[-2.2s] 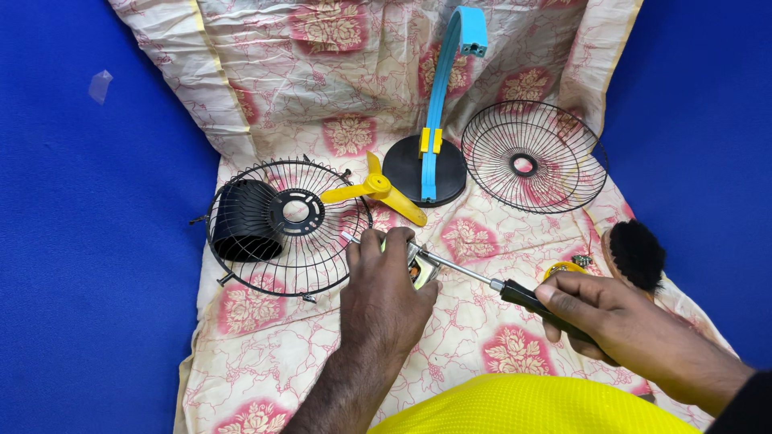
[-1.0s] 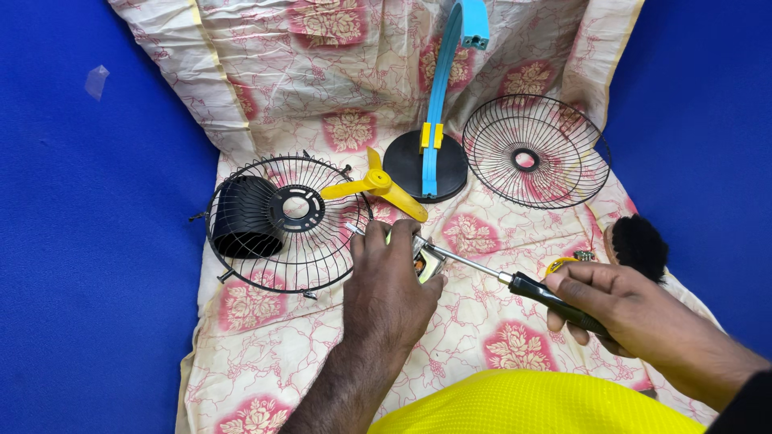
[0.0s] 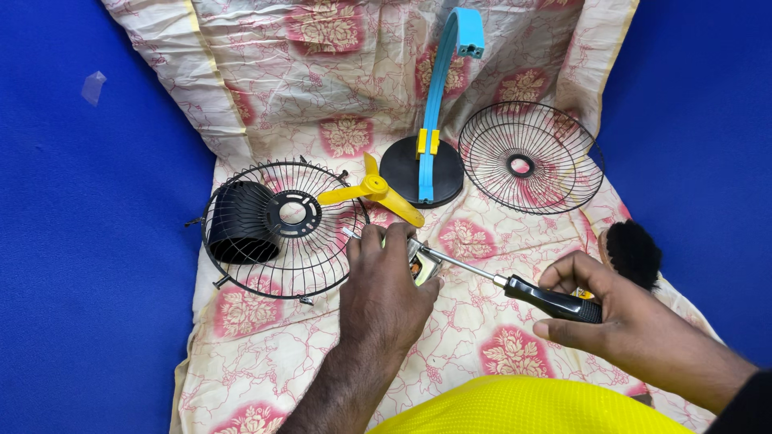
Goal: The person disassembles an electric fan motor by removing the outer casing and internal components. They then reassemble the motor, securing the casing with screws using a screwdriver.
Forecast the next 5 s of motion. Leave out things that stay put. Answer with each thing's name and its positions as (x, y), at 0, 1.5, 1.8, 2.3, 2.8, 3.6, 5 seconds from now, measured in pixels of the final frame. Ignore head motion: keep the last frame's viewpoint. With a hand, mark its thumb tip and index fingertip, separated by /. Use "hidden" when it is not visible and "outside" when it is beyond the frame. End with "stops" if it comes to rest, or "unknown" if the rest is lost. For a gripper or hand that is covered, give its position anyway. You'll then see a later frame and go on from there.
black-handled screwdriver: (509, 285) (515, 275) (518, 271) (514, 273) (516, 280) (512, 298) (528, 293)
metal fan motor: (417, 263) (420, 258) (421, 256) (419, 253) (421, 254) (424, 269) (434, 278)
left hand: (436, 288)/(405, 225) (437, 285)/(408, 220) (440, 282)/(409, 217) (440, 275)/(409, 219) (443, 279)/(411, 220) (442, 295)/(412, 238) (448, 300)/(418, 261)
right hand: (538, 322)/(546, 296) (550, 280)/(548, 281) (552, 307)/(549, 281) (544, 303)/(545, 276) (533, 308)/(531, 287) (521, 319)/(527, 302) (517, 309)/(534, 325)

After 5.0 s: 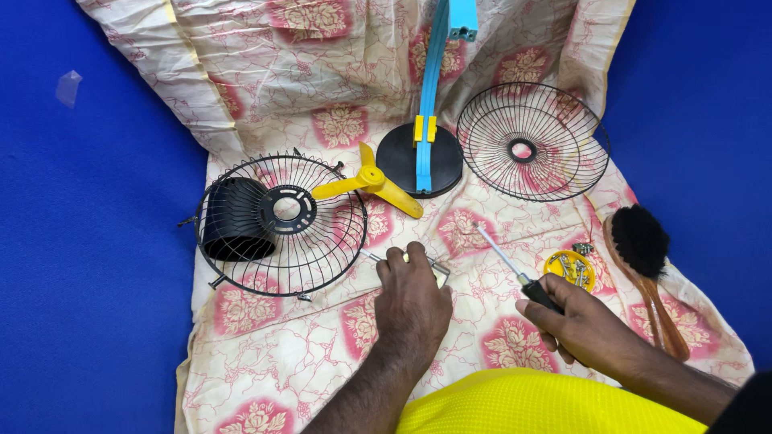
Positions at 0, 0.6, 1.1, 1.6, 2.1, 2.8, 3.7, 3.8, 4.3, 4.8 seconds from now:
black-handled screwdriver: (528, 285) (601, 258) (579, 254) (592, 246) (586, 251) (562, 280) (576, 250) (571, 252) stops
metal fan motor: (432, 272) (416, 275) (417, 274) (417, 274) (417, 282) (393, 295) stops
long silver screw: hidden hidden hidden hidden (552, 254) (519, 278) (475, 302) (472, 301) (470, 295) (465, 286)
left hand: (446, 295)/(415, 255) (435, 310)/(389, 259) (435, 315)/(389, 263) (432, 310)/(392, 263) (437, 291)/(397, 262) (476, 275)/(459, 255) (466, 287)/(468, 282) (465, 288)/(465, 282) (462, 285)/(463, 279) (459, 272)/(459, 269)
right hand: (517, 302)/(534, 316) (574, 270)/(573, 272) (560, 270)/(580, 270) (568, 258)/(575, 265) (561, 249)/(550, 250) (537, 282)/(528, 285) (564, 267)/(569, 257) (562, 270)/(569, 254) (564, 268)/(562, 253) (552, 267)/(555, 258)

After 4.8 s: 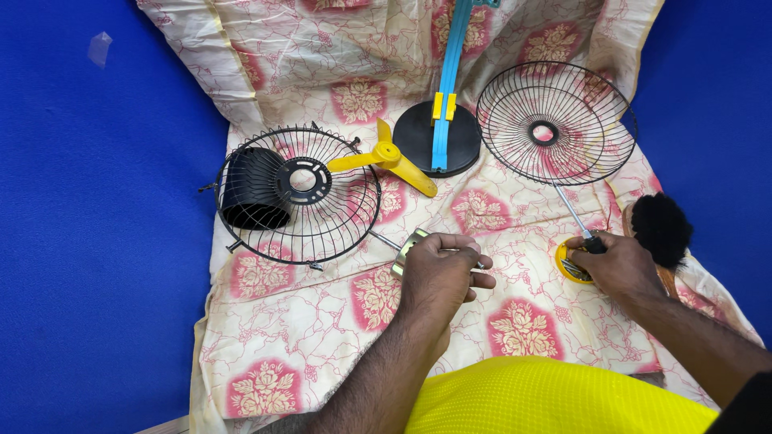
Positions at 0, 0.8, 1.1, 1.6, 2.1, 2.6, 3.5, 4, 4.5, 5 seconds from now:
black-handled screwdriver: (590, 240) (584, 239) (592, 238) (585, 233) (580, 233) (575, 238) (569, 239) (571, 237) (568, 236) (541, 230)
right hand: (570, 254)/(575, 245) (562, 255)/(579, 247) (573, 255)/(581, 248) (561, 247)/(578, 254) (559, 247)/(570, 251) (553, 254)/(566, 260) (554, 258)/(567, 258) (559, 255)/(572, 258) (557, 252)/(569, 250) (529, 247)/(527, 253)

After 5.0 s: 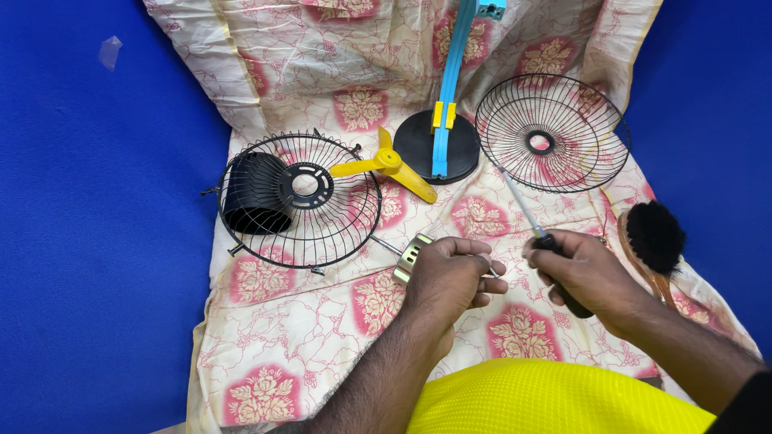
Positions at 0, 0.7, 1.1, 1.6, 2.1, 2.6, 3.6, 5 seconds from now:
black-handled screwdriver: (542, 237) (513, 235) (508, 243) (489, 237) (489, 241) (481, 244) (472, 239) (523, 293)
metal fan motor: (411, 258) (411, 258) hidden hidden hidden (444, 254) (441, 260) (450, 254)
long silver screw: (491, 271) (482, 266) (473, 262) (466, 259) (460, 256) (455, 254) (450, 252) (443, 251)
left hand: (485, 260)/(489, 257) (474, 251)/(477, 255) (470, 243)/(470, 248) (455, 248)/(455, 256) (436, 235)/(444, 243) (425, 240)/(420, 247) (429, 238)/(421, 248) (445, 264)/(431, 246)
right hand: (530, 253)/(527, 260) (494, 256)/(496, 259) (481, 263)/(487, 271) (464, 266)/(468, 262) (473, 258)/(475, 258) (469, 260)/(471, 265) (455, 258)/(460, 261) (535, 317)/(520, 285)

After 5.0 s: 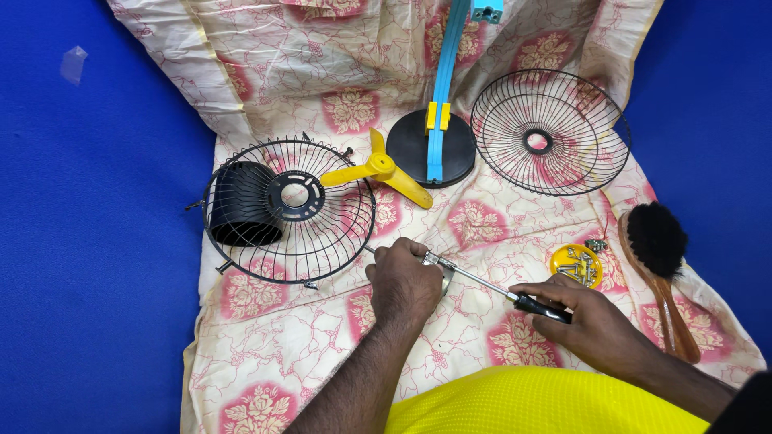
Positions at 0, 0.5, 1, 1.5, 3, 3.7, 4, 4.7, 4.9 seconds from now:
metal fan motor: (439, 275) (439, 275) (433, 262) (435, 285) (425, 286) stops
left hand: (436, 274)/(422, 255) (435, 274)/(423, 257) (443, 268)/(416, 254) (435, 271)/(424, 255) (426, 254)/(422, 254) (426, 251)/(423, 256) stops
right hand: (530, 324)/(514, 291) (528, 323)/(525, 287) (529, 321)/(528, 288) (527, 314)/(523, 301) (526, 327)/(528, 315) (525, 323)/(526, 319) (528, 326)/(534, 309) (526, 324)/(526, 316) (525, 326)/(529, 310)

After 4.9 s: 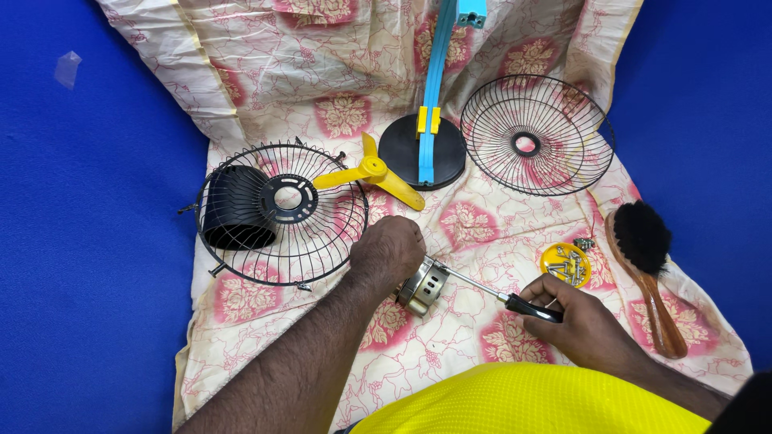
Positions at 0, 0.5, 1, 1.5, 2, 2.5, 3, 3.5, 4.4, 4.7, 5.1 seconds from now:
black-handled screwdriver: (508, 300) (508, 302) (508, 302) (507, 301) (507, 303) (508, 301) (501, 296) (513, 268) (517, 278) stops
metal fan motor: (422, 285) (422, 285) (422, 285) (421, 286) (421, 286) (423, 272) (424, 277) (427, 270) (423, 284) stops
long silver screw: (435, 263) (435, 263) (435, 264) (434, 263) (435, 264) (425, 257) (427, 261) (427, 248) (426, 260) stops
left hand: (418, 246)/(415, 251) (417, 248)/(415, 249) (416, 248)/(414, 248) (416, 248)/(415, 249) (419, 250)/(417, 252) (433, 284)/(411, 235) (441, 303)/(409, 244) (453, 295)/(406, 232) (451, 309)/(401, 242) stops
right hand: (518, 324)/(521, 308) (522, 309)/(521, 326) (522, 310)/(529, 329) (518, 314)/(531, 324) (519, 316)/(529, 326) (518, 329)/(529, 318) (516, 310)/(523, 317) (565, 293)/(564, 276) (554, 299)/(560, 278) (550, 291)/(564, 285) (544, 288)/(555, 271)

